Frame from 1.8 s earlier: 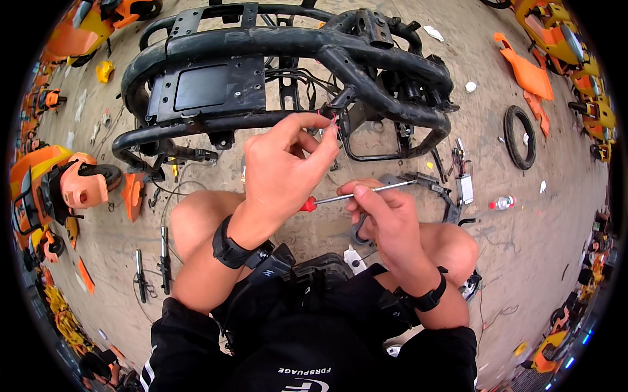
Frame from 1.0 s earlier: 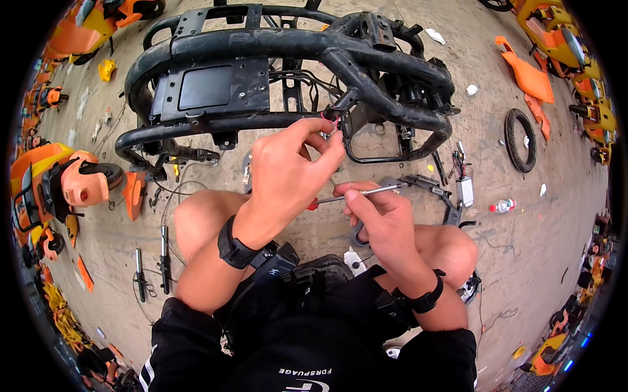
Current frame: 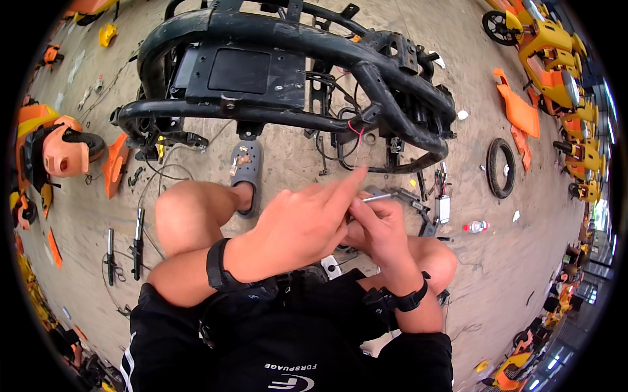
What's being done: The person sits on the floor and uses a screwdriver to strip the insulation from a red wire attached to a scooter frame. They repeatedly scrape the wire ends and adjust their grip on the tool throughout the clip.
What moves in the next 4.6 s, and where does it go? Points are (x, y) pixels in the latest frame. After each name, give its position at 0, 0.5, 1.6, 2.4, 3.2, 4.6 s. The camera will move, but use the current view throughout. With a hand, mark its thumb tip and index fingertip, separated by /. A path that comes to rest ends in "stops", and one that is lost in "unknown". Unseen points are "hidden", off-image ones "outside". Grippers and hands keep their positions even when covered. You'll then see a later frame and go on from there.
left hand: (346, 213)/(360, 181) (341, 211)/(340, 200) (341, 208)/(345, 199) (341, 209)/(345, 198) (339, 212)/(341, 201) (337, 209)/(339, 202)
right hand: (347, 207)/(336, 208) (376, 115)/(368, 108) (368, 104)/(358, 116) (374, 107)/(367, 100) (356, 136)/(363, 133) (364, 142)/(369, 137)

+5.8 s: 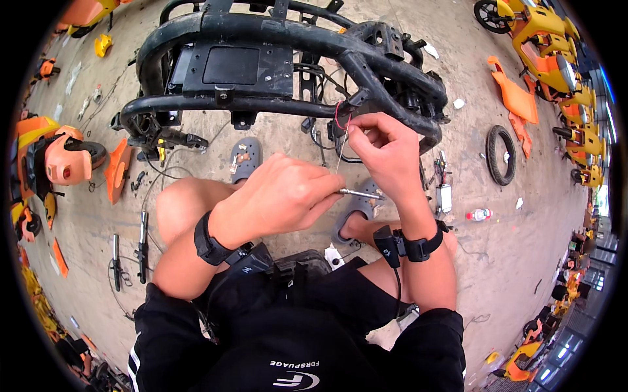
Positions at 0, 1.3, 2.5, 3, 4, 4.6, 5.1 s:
red-handled screwdriver: (343, 191) (345, 191) (360, 233) (341, 167) (343, 155) (348, 159) (356, 219)
thin red wire: (342, 121) (344, 121) (383, 128) (408, 108) (377, 125) (347, 136) (354, 150)
left hand: (332, 195)/(336, 188) (333, 197)/(336, 187) (348, 234)/(367, 222) (330, 182)/(346, 156) (342, 162)/(346, 165) (336, 159)/(342, 171) (348, 220)/(342, 222)
right hand: (352, 129)/(351, 127) (356, 126)/(357, 120) (398, 129)/(388, 139) (419, 123)/(407, 118) (386, 139)/(381, 141) (355, 144)/(353, 147) (357, 154)/(350, 157)

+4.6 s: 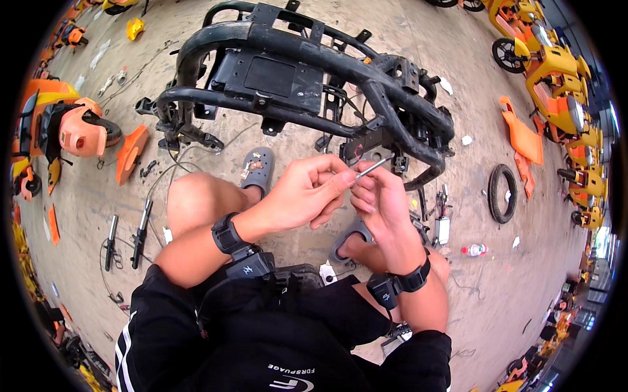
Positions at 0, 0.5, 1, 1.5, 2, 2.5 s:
red-handled screwdriver: (358, 175) (358, 232) (348, 173) (345, 158) (342, 157) (346, 165)
thin red wire: (359, 157) (365, 168) (388, 171) (373, 170) (357, 177) (362, 160)
left hand: (348, 174)/(352, 186) (351, 232)/(344, 234) (346, 176)/(348, 175) (342, 162)/(342, 179) (337, 161)/(340, 175) (339, 175)/(345, 177)
right hand: (365, 164)/(363, 167) (367, 172)/(360, 174) (384, 173)/(376, 175) (388, 161)/(376, 163) (373, 190)/(388, 175) (350, 184)/(353, 173)

